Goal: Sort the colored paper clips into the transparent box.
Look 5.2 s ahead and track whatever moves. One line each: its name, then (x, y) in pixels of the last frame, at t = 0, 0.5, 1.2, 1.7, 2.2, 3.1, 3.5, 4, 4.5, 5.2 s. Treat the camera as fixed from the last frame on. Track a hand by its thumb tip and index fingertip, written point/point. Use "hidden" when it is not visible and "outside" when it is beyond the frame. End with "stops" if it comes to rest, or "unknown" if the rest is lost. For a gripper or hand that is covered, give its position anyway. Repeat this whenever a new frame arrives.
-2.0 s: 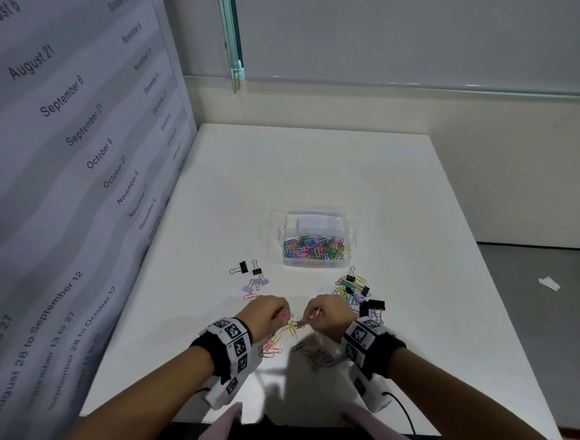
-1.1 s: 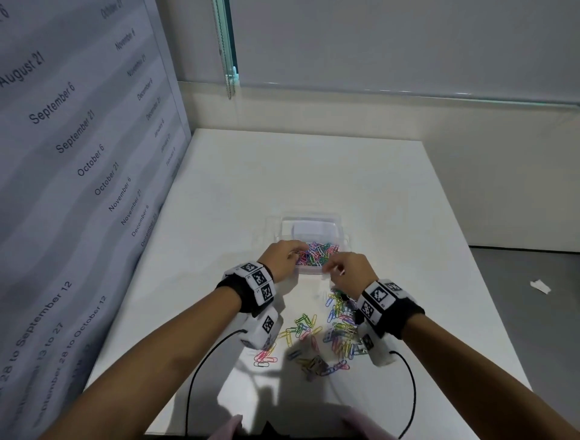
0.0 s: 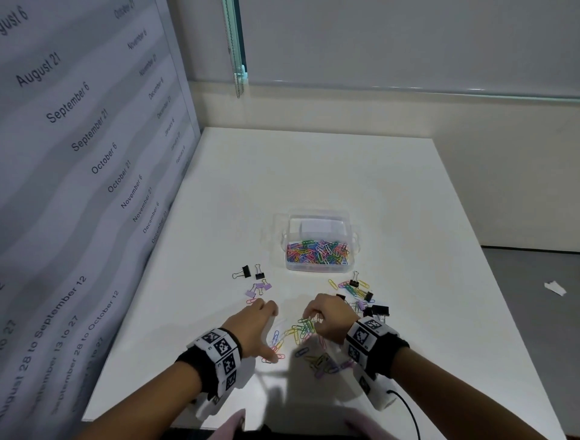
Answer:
bunch of colored paper clips: (302, 329) (300, 330) (303, 334) (328, 274) (312, 265) hidden hidden hidden hidden hidden
bunch of colored paper clips: hidden hidden hidden (309, 332) (309, 332) (309, 332) (299, 334) (292, 341) (300, 336) (327, 279)
left hand: (277, 359)/(277, 315) (291, 342)/(289, 323) (301, 353)/(304, 320) (297, 321)/(299, 319) (302, 269)/(309, 271) (244, 302)/(260, 300) (247, 317)/(255, 302) (285, 358)/(287, 317) (298, 349)/(297, 321) (289, 320)/(294, 317)
right hand: (319, 320)/(305, 313) (320, 320)/(305, 309) (309, 338)/(307, 330) (332, 279)/(324, 278) (333, 276)/(319, 274) (324, 316)/(315, 306) (307, 335)/(299, 319) (307, 332)/(292, 324) (304, 355)/(303, 324) (327, 284)/(322, 281)

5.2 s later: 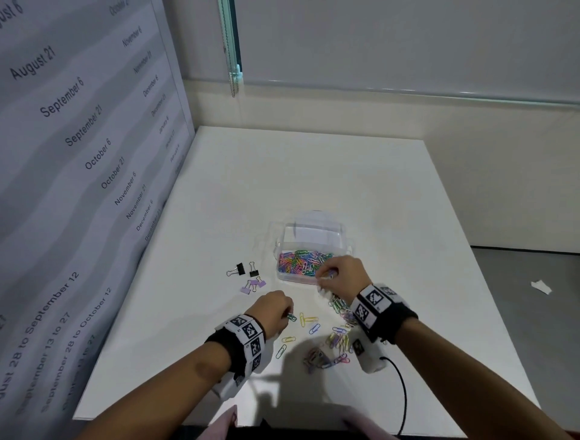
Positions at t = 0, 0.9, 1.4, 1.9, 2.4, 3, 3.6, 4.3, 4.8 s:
bunch of colored paper clips: (331, 349) (331, 349) (331, 349) (335, 343) (325, 343) (333, 261) hidden hidden hidden
bunch of colored paper clips: hidden hidden hidden hidden hidden (325, 343) (326, 341) (311, 344) (311, 344)
small purple binder clip: hidden hidden hidden hidden hidden hidden hidden (302, 326) (270, 304)
left hand: (283, 316)/(287, 313) (294, 248)/(306, 250) (325, 299)/(331, 304) (323, 352)/(323, 332) (307, 329)/(317, 325) (309, 332)/(315, 318) (309, 337)/(316, 335) (300, 331)/(303, 323) (279, 313)/(276, 297)
right hand: (320, 280)/(316, 278) (362, 330)/(356, 325) (369, 331)/(364, 332) (342, 337)/(339, 325) (334, 348)/(334, 342) (334, 266)/(328, 262) (342, 343)/(338, 325) (325, 335)/(325, 331) (335, 311)/(330, 307)

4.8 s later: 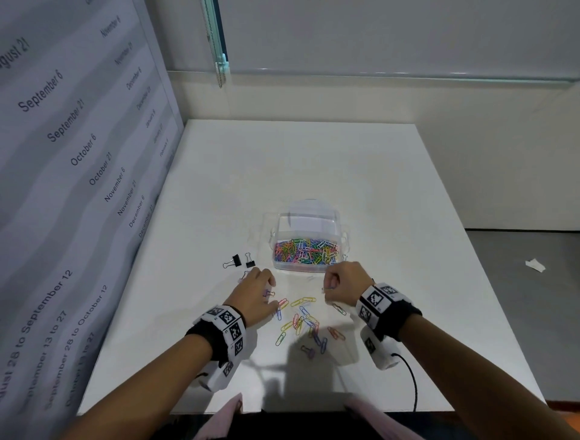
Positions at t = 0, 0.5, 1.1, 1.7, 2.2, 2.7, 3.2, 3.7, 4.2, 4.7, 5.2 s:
bunch of colored paper clips: (305, 325) (315, 332) (318, 333) (296, 315) (306, 310) (315, 300) (315, 243) hidden hidden hidden hidden
small black binder clip: (334, 280) (334, 280) (334, 280) (334, 280) (334, 280) (334, 280) (334, 280) (334, 280) (335, 287) (337, 287) (291, 280)
left hand: (277, 301)/(274, 286) (312, 353)/(312, 317) (309, 342)/(308, 335) (281, 328)/(273, 295) (299, 324)/(300, 297) (294, 308)/(296, 303) (298, 283)/(298, 284) (295, 241)/(300, 241) (313, 285)/(321, 286) (331, 286)/(329, 287) (289, 276)/(290, 271)
right hand: (332, 296)/(327, 293) (331, 269)/(320, 263) (323, 357)/(312, 307) (299, 328)/(293, 300) (306, 331)/(301, 295) (320, 307)/(315, 303) (317, 249)/(312, 242) (345, 282)/(331, 279) (338, 294)/(332, 285) (345, 289)/(335, 285) (343, 238)/(336, 233)

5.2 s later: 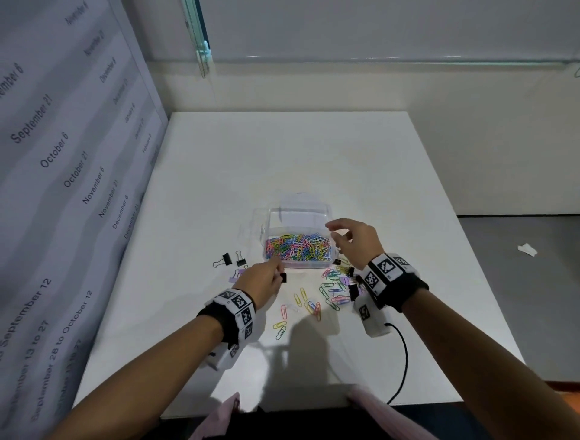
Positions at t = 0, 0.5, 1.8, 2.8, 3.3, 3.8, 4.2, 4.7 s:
bunch of colored paper clips: (330, 290) (330, 290) (315, 296) (314, 300) (308, 305) (302, 309) (315, 270) (321, 250)
small black binder clip: hidden (350, 272) (363, 261) stops
small black binder clip: (337, 261) (337, 261) (314, 273) (335, 273) (327, 277) (318, 281) stops
left hand: (280, 273)/(281, 269) (276, 271)/(275, 266) (300, 317)/(292, 278) (306, 313)/(312, 280) (283, 335)/(289, 289) (296, 315)/(300, 293) (310, 330)/(306, 291) (292, 303)/(300, 300)
right hand: (334, 234)/(327, 228) (348, 279)/(349, 270) (323, 285)/(321, 278) (342, 279)/(334, 270) (313, 325)/(302, 295) (311, 319)/(308, 311) (313, 274)/(312, 272) (321, 258)/(311, 248)

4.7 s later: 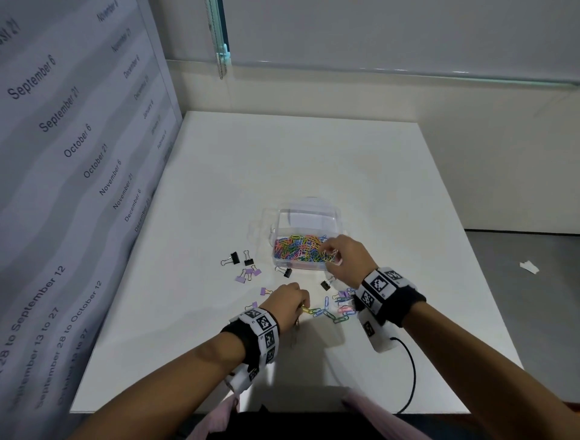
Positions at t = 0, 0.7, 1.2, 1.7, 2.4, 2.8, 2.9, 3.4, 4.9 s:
bunch of colored paper clips: (328, 310) (302, 315) (315, 313) (327, 282) hidden hidden hidden hidden hidden
bunch of colored paper clips: hidden hidden hidden (296, 327) (293, 325) (297, 324) (299, 326) (299, 323) (299, 242)
left hand: (298, 305)/(306, 303) (294, 255)/(301, 254) (300, 256)/(304, 253) (282, 332)/(294, 298) (287, 329)/(286, 309) (283, 322)/(291, 307) (289, 321)/(295, 306) (295, 331)/(294, 310) (292, 237)/(302, 235)
right hand: (329, 262)/(320, 252) (297, 331)/(294, 303) (312, 321)/(309, 319) (325, 292)/(320, 291) (333, 289)/(320, 288) (316, 325)/(313, 329) (310, 326)/(308, 326) (306, 342)/(302, 316) (347, 276)/(338, 274)

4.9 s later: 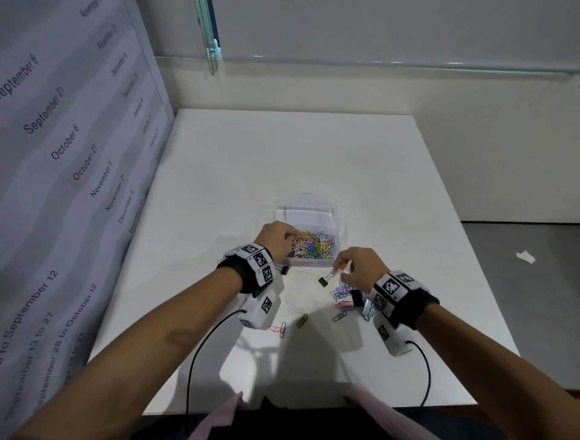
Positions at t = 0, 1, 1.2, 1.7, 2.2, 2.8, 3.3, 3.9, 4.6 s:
bunch of colored paper clips: (342, 299) (342, 299) (342, 299) (342, 299) (342, 299) (342, 299) (342, 299) (324, 322) (305, 313)
large black binder clip: (357, 298) (357, 298) (357, 298) hidden hidden (353, 301) (361, 292) (364, 288) (364, 288)
left hand: (288, 234)/(298, 232) (333, 284)/(338, 282) (333, 280)/(337, 281) (318, 270)/(318, 271) (286, 272)/(292, 267) (302, 310)/(313, 302) (330, 324)/(333, 298) (314, 326)/(323, 311) (295, 319)/(299, 295)
right hand: (345, 272)/(335, 270) (367, 270)/(363, 269) (365, 274)/(358, 271) (348, 285)/(342, 289) (317, 296)/(314, 290) (352, 297)/(343, 288) (365, 299)/(360, 290) (337, 340)/(335, 308) (301, 328)/(298, 297)

